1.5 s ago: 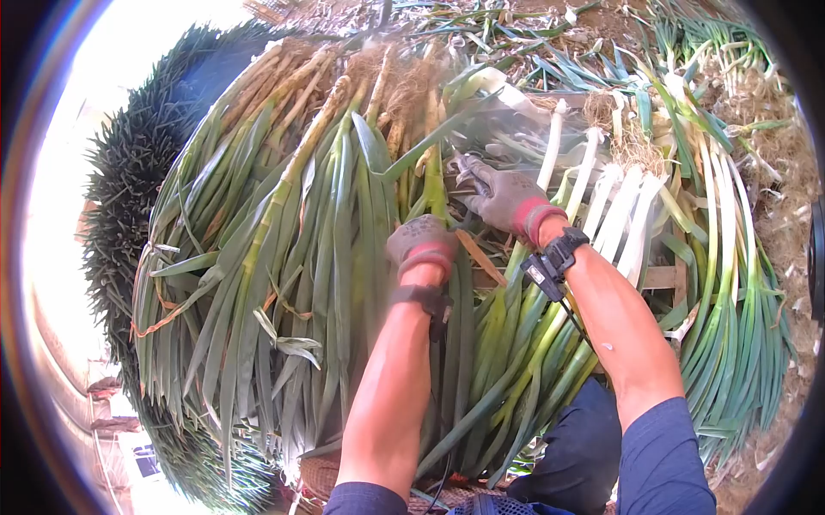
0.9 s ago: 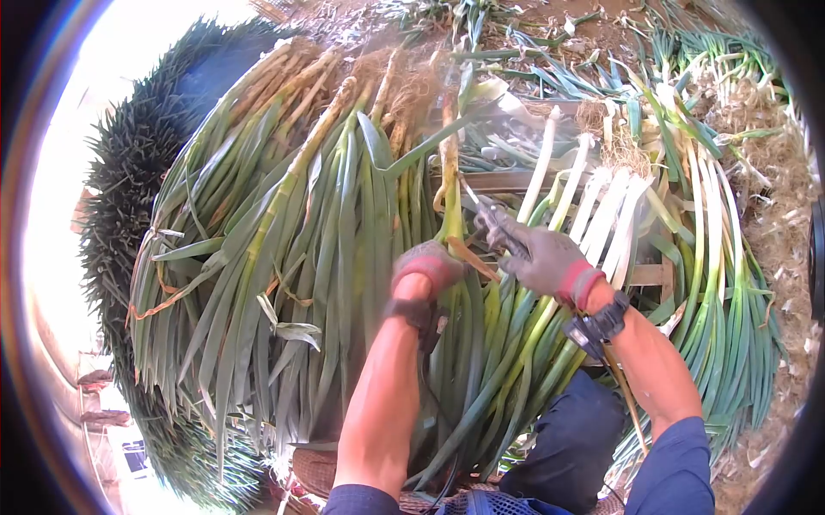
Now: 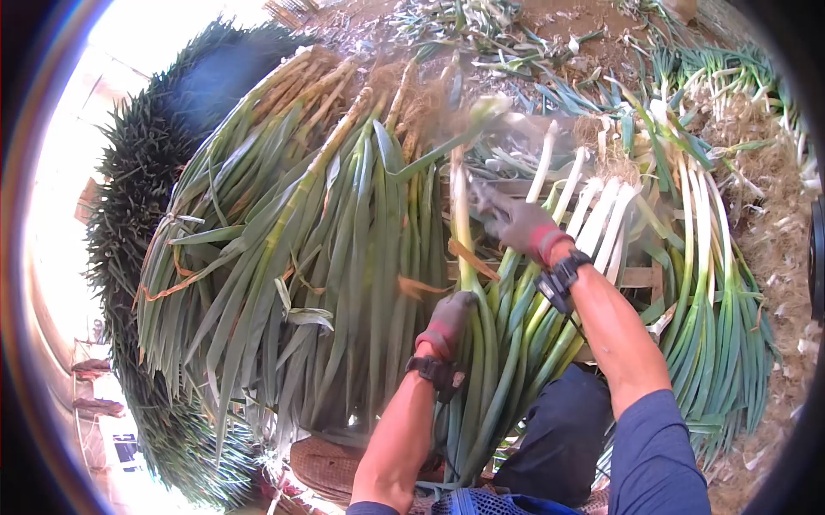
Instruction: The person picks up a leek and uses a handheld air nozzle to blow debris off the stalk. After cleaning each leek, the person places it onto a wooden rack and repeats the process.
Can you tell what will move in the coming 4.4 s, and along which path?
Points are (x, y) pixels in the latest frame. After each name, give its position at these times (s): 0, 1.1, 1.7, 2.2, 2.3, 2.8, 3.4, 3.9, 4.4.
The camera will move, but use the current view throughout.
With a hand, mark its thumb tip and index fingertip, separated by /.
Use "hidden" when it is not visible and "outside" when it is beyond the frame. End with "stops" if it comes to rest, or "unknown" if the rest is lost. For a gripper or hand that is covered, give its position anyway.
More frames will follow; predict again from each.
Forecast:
thick leek: (467, 270) (363, 500) (280, 505) outside outside (276, 494) outside outside hidden
left hand: (468, 291)/(476, 301) outside/(372, 509) outside outside outside outside/(296, 506) outside outside/(367, 498) (234, 242)/(248, 224)
right hand: (488, 227)/(486, 191) (368, 490)/(360, 403) outside/(389, 502) outside/(302, 497) (374, 412)/(372, 371) (573, 306)/(563, 281) outside unknown

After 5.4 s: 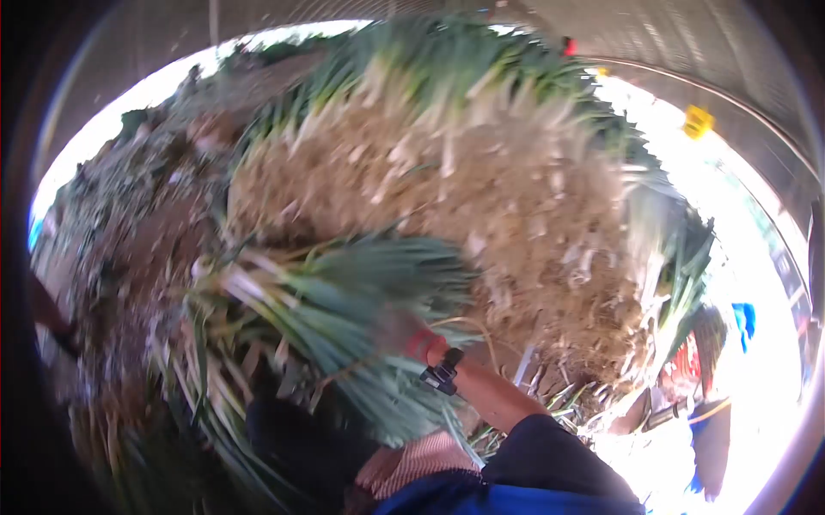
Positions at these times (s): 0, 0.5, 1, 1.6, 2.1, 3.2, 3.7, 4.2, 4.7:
air nozzle with hose: hidden (299, 394) (288, 385) (263, 334) (219, 454) (201, 457) (219, 485) (176, 487) (177, 483)
bunch of peeled leeks: (219, 399) (219, 399) (225, 437) (241, 382) (247, 402) stops
leek: hidden hidden hidden hidden hidden (144, 513) (176, 512) stops
left hand: (220, 475)/(221, 468) (259, 514)/(255, 511) (231, 454)/(215, 461) (242, 383)/(237, 392) (209, 454)/(212, 446) outside outside (211, 512)/outside (206, 508)/outside
right hand: (370, 330)/(380, 324) (308, 398)/(307, 381) (303, 392)/(293, 380) (273, 348)/(277, 339) (241, 455)/(231, 444) (223, 472)/(202, 441) (239, 495)/(212, 473) (196, 495)/(175, 480) (195, 489)/(176, 475)

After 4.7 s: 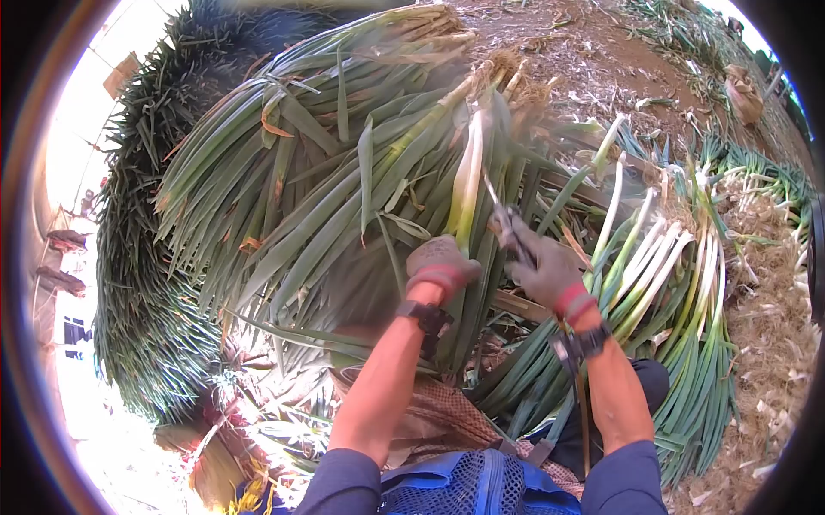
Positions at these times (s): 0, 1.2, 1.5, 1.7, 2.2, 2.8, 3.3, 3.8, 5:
air nozzle with hose: (507, 229) (568, 292) (558, 295) (544, 261) (534, 232) (521, 172) (525, 205) (525, 227) (536, 193)
leek: (459, 225) (595, 286) (595, 286) (595, 286) (595, 286) hidden hidden hidden hidden
leek: hidden (499, 139) (498, 186) (507, 170) (495, 180) (485, 194) (492, 201) (487, 218) (493, 224)
left hand: (472, 265)/(451, 256) (465, 222)/(459, 224) (451, 347)/(435, 337) (490, 248)/(471, 228) (496, 201)/(479, 180) (488, 217)/(470, 193) (495, 226)/(489, 208) (490, 239)/(474, 211) (494, 244)/(481, 218)
right hand: (514, 268)/(517, 224) (562, 335)/(575, 288) (555, 344)/(564, 293) (546, 314)/(554, 263) (534, 276)/(540, 233) (518, 198)/(524, 169) (521, 241)/(527, 204) (524, 261)/(530, 223) (534, 220)/(542, 187)

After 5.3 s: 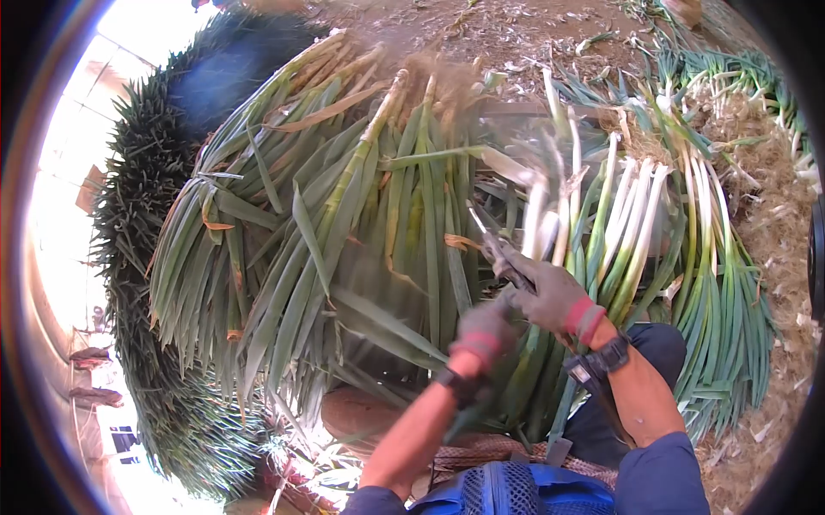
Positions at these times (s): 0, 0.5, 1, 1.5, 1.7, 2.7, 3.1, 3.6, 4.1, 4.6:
air nozzle with hose: (499, 255) (496, 260) (439, 267) (411, 213) (409, 179) (421, 181) (431, 187) (526, 283) (589, 225) (535, 253)
long leek: (344, 180) (349, 178) (372, 222) (373, 209) (373, 206) (394, 256) (405, 270) (449, 234) (600, 248) (591, 240)
left hand: (523, 325)/(509, 309) (352, 191)/(334, 182) (369, 262)/(352, 238) (377, 257)/(361, 238) (384, 252)/(357, 234) (417, 312)/(382, 289) (425, 326)/(399, 309) (462, 266)/(443, 243) (591, 291)/(588, 276) (421, 235)/(402, 219)
right hand: (511, 297)/(505, 250) (505, 308)/(500, 255) (449, 313)/(440, 270) (415, 245)/(413, 211) (412, 206)/(409, 179) (426, 213)/(427, 175) (428, 213)/(427, 177) (544, 334)/(530, 277) (595, 264)/(592, 214) (552, 300)/(544, 248)

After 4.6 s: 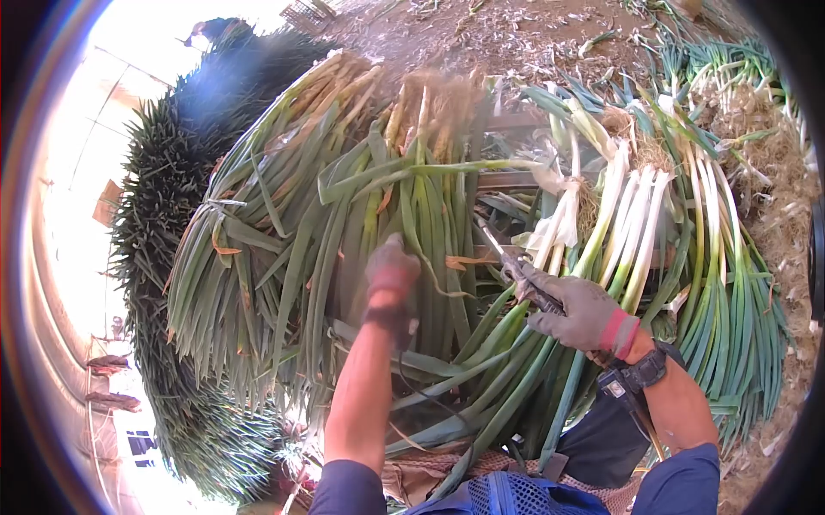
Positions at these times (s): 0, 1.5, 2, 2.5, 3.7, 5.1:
air nozzle with hose: (520, 276) (416, 165) (456, 199) (497, 227) (591, 190) (459, 165)
leek: (402, 225) (419, 215) (436, 246) (476, 260) (524, 263) hidden
left hand: (417, 256)/(399, 240) (444, 249)/(417, 246) (442, 278)/(431, 274) (489, 296)/(470, 287) (464, 253)/(450, 239) (435, 244)/(413, 244)
right hand: (536, 324)/(531, 270) (419, 181)/(416, 159) (461, 229)/(459, 192) (501, 262)/(502, 221) (589, 216)/(585, 179) (457, 183)/(460, 150)

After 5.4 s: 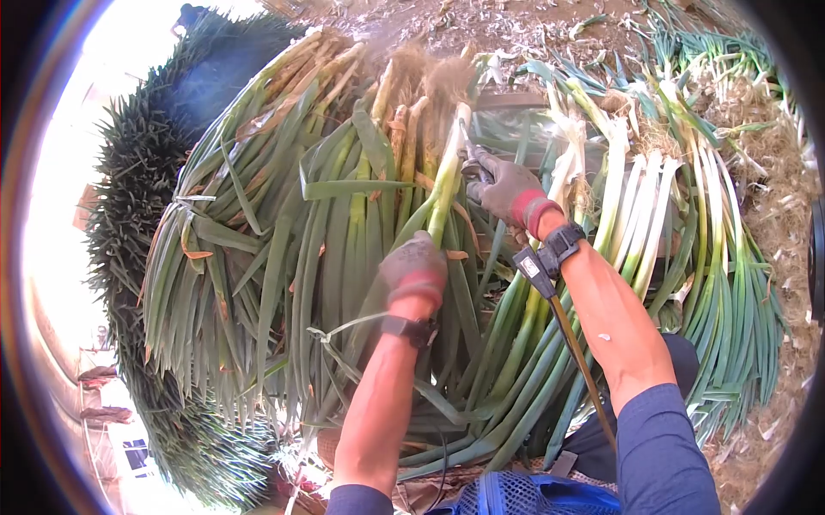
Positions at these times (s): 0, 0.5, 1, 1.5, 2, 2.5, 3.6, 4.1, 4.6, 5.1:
air nozzle with hose: (474, 162) (515, 216) (617, 236) (612, 187) (624, 205) (605, 235) (594, 228) (586, 226) (569, 208) (526, 214)
thick leek: (438, 219) (455, 226) (534, 175) (550, 223) (525, 183) (583, 244) (600, 219) stops
thin leek: hidden hidden hidden hidden hidden hidden (476, 118) (466, 150) (491, 165) (491, 176)
left hand: (444, 250)/(420, 250) (454, 258)/(439, 254) (542, 214)/(518, 198) (554, 246)/(535, 241) (526, 208)/(519, 194) (585, 287)/(570, 276) (515, 166)/(501, 158) (476, 185)/(468, 186) (491, 182)/(480, 183) (499, 186)/(479, 193)
right hand: (473, 189)/(474, 157) (517, 250)/(513, 214) (620, 282)/(614, 228) (609, 208)/(607, 174) (630, 238)/(623, 191) (622, 292)/(610, 231) (608, 273)/(600, 219) (602, 277)/(594, 227) (578, 247)/(568, 205) (539, 243)/(531, 207)

